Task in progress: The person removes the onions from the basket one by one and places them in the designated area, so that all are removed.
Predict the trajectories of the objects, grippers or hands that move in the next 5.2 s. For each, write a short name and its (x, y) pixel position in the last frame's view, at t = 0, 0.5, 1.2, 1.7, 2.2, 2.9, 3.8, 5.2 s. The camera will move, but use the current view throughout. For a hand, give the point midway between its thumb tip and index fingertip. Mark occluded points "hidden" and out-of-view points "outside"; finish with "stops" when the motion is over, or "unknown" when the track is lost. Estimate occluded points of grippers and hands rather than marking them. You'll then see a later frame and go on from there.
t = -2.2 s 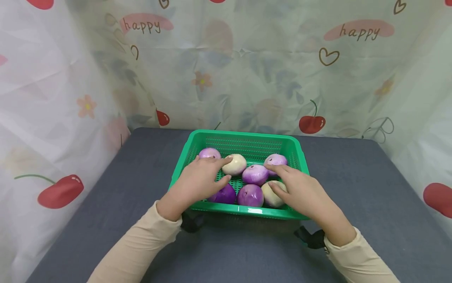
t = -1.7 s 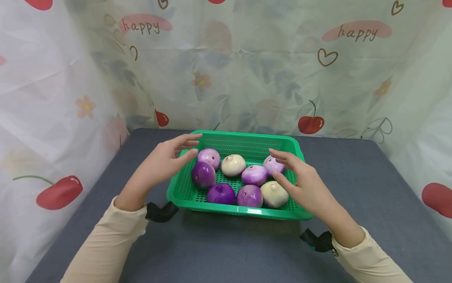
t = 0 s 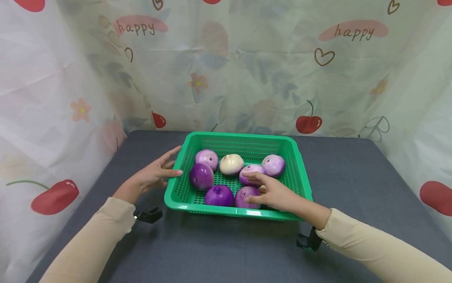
purple onion with cream underside: (247, 199) (246, 200) (246, 201) (247, 196) (270, 171) (302, 156) (328, 151) (319, 160)
right hand: (243, 185) (241, 195) (240, 195) (242, 191) (265, 169) (300, 153) (319, 148) (314, 158)

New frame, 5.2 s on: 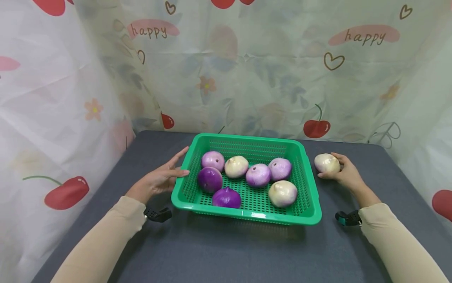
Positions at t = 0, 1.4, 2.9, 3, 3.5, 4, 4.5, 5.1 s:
right hand: (321, 162) (320, 166) (330, 133) (326, 132) (279, 144) (240, 168) (228, 185) (226, 191)

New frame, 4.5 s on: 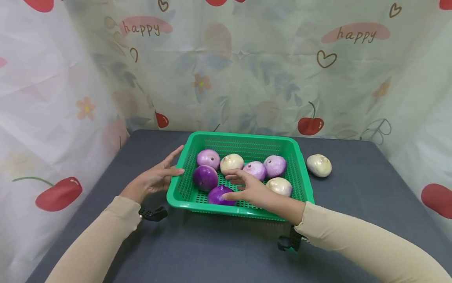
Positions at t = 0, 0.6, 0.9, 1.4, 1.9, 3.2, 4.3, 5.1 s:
deep purple onion: (222, 197) (222, 197) (221, 196) (222, 196) (223, 184) (340, 133) (348, 162) (345, 166)
right hand: (224, 183) (221, 189) (221, 191) (221, 192) (225, 180) (337, 132) (346, 160) (343, 163)

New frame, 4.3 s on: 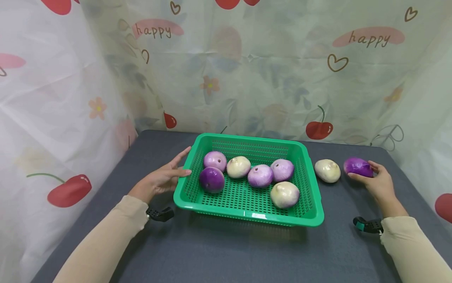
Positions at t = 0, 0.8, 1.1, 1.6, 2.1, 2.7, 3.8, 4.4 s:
cream onion with purple tinge: (285, 195) (285, 195) (285, 195) (285, 195) (285, 195) (285, 195) (276, 202) (259, 204)
right hand: (356, 165) (353, 168) (352, 169) (353, 168) (355, 154) (307, 145) (268, 183) (261, 197)

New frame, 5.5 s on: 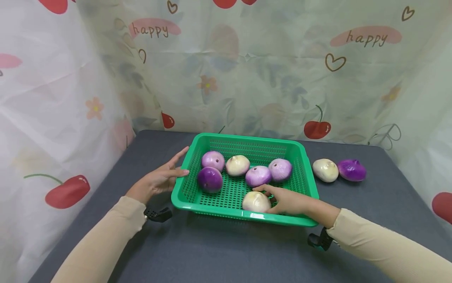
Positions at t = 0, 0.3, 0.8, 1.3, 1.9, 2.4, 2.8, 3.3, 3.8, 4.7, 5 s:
cream onion with purple tinge: (256, 204) (257, 197) (283, 165) (334, 144) (376, 152) (382, 171) (380, 174) stops
right hand: (257, 199) (257, 194) (283, 164) (334, 143) (372, 150) (381, 168) (379, 172) (379, 172) (379, 173) (379, 172) (387, 162)

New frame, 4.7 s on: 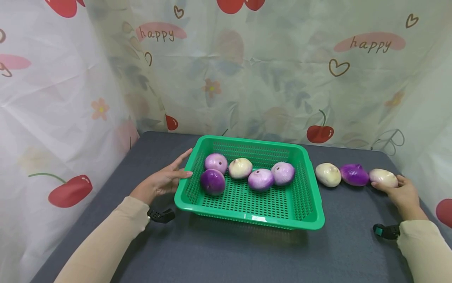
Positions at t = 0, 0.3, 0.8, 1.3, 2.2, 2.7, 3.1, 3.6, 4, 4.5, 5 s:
lilac and violet onion: (261, 180) (261, 180) (261, 180) (261, 180) (261, 180) (259, 185) (260, 188) (265, 166) (288, 145) (334, 140) (349, 163)
right hand: (383, 177) (390, 167) (364, 121) (295, 126) (257, 158) (254, 176) (254, 184) (260, 164) (287, 142) (333, 139) (346, 159)

